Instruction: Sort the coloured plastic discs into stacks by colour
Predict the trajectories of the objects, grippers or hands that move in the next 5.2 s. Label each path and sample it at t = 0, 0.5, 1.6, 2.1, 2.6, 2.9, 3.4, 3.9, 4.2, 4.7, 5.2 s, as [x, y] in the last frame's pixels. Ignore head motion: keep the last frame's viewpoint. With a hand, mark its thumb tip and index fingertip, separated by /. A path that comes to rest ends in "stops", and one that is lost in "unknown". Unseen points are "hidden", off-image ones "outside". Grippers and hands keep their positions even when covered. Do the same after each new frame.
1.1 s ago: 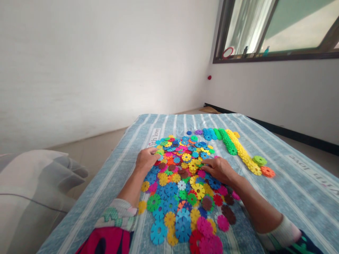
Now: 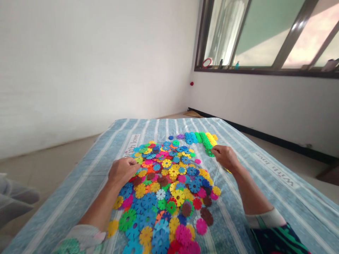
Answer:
green plastic disc: hidden hidden hidden [128, 173] [131, 171] [138, 163] [182, 177] [214, 153] [212, 155] [213, 154] [213, 160]
left hand: [139, 165]/[138, 168] [136, 163]/[135, 167] [132, 179]/[135, 173] [134, 177]/[131, 175] [139, 170]/[128, 175] [145, 163]/[137, 169] [179, 175]/[173, 184] [147, 155]/[147, 157] [128, 154]/[128, 155] [124, 157]/[124, 157] [123, 160]/[125, 162]
right hand: [213, 151]/[212, 157] [217, 152]/[215, 155] [195, 176]/[197, 184] [193, 178]/[193, 184] [192, 179]/[192, 186] [187, 180]/[185, 183] [180, 178]/[180, 183] [215, 153]/[214, 156] [215, 153]/[214, 156] [216, 152]/[214, 153] [196, 171]/[198, 176]

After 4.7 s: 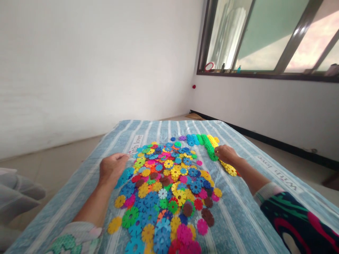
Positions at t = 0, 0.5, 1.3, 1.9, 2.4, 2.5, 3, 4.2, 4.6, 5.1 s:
large green plastic disc: [131, 217] [131, 217] [131, 217] [131, 217] [124, 226] [124, 230] [202, 162] [210, 157] stops
left hand: [128, 156]/[127, 157] [127, 159]/[129, 161] [130, 163]/[132, 163] [130, 163]/[132, 163] [133, 161]/[134, 163] [134, 160]/[135, 161] [129, 156]/[128, 156] [132, 157]/[131, 157] stops
right hand: [217, 154]/[216, 155] [197, 172]/[199, 177] [175, 197]/[177, 197] [142, 228]/[149, 224] [124, 233]/[131, 219] [129, 231]/[133, 221] [206, 160]/[207, 163] [214, 158]/[213, 158] [211, 163]/[209, 163] [198, 172]/[196, 173]

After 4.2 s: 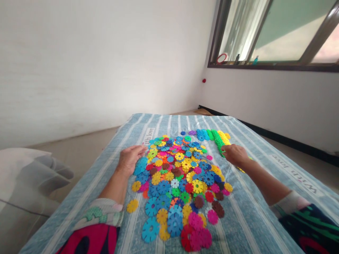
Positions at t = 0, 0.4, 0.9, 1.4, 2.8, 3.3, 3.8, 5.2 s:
small green plastic disc: hidden hidden hidden hidden [193, 160] [191, 159] [190, 158] [207, 133]
right hand: [224, 153]/[223, 153] [220, 157]/[219, 157] [207, 164]/[206, 166] [203, 174]/[198, 171] [194, 162]/[195, 165] [192, 162]/[192, 164] [190, 162]/[191, 163] [207, 138]/[207, 138]

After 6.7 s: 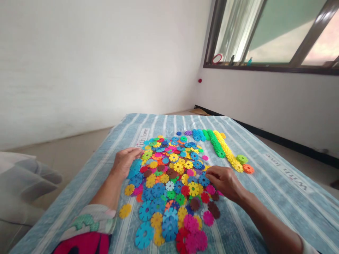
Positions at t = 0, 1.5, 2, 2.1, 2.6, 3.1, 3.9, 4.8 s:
small green plastic disc: [181, 199] [181, 199] [181, 199] [181, 199] [181, 199] [181, 199] [181, 199] [203, 149]
right hand: [207, 175]/[207, 181] [207, 184]/[202, 183] [208, 185]/[205, 187] [207, 182]/[205, 184] [200, 185]/[201, 187] [189, 194]/[188, 198] [185, 205]/[185, 203] [205, 153]/[203, 153]

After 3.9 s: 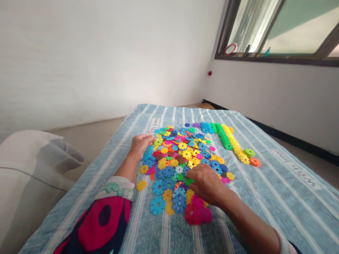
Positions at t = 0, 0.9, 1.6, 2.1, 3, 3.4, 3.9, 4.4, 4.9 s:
small green plastic disc: [188, 180] [211, 138] [214, 126] [213, 127] [216, 131] stops
right hand: [191, 185]/[191, 184] [212, 142]/[210, 143] [216, 130]/[214, 129] [216, 130]/[213, 129] [200, 169]/[205, 178] [183, 179]/[186, 184] [192, 169]/[193, 175] [189, 173]/[190, 179] [177, 183]/[181, 181]

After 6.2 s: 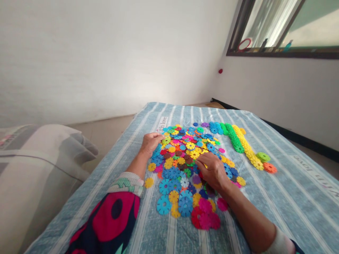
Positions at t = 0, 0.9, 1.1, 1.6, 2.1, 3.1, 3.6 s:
right hand: [194, 161]/[195, 169] [187, 172]/[188, 175] [186, 174]/[186, 176] [186, 176]/[184, 174] [187, 178]/[186, 177] [196, 169]/[198, 173] [201, 162]/[202, 168]

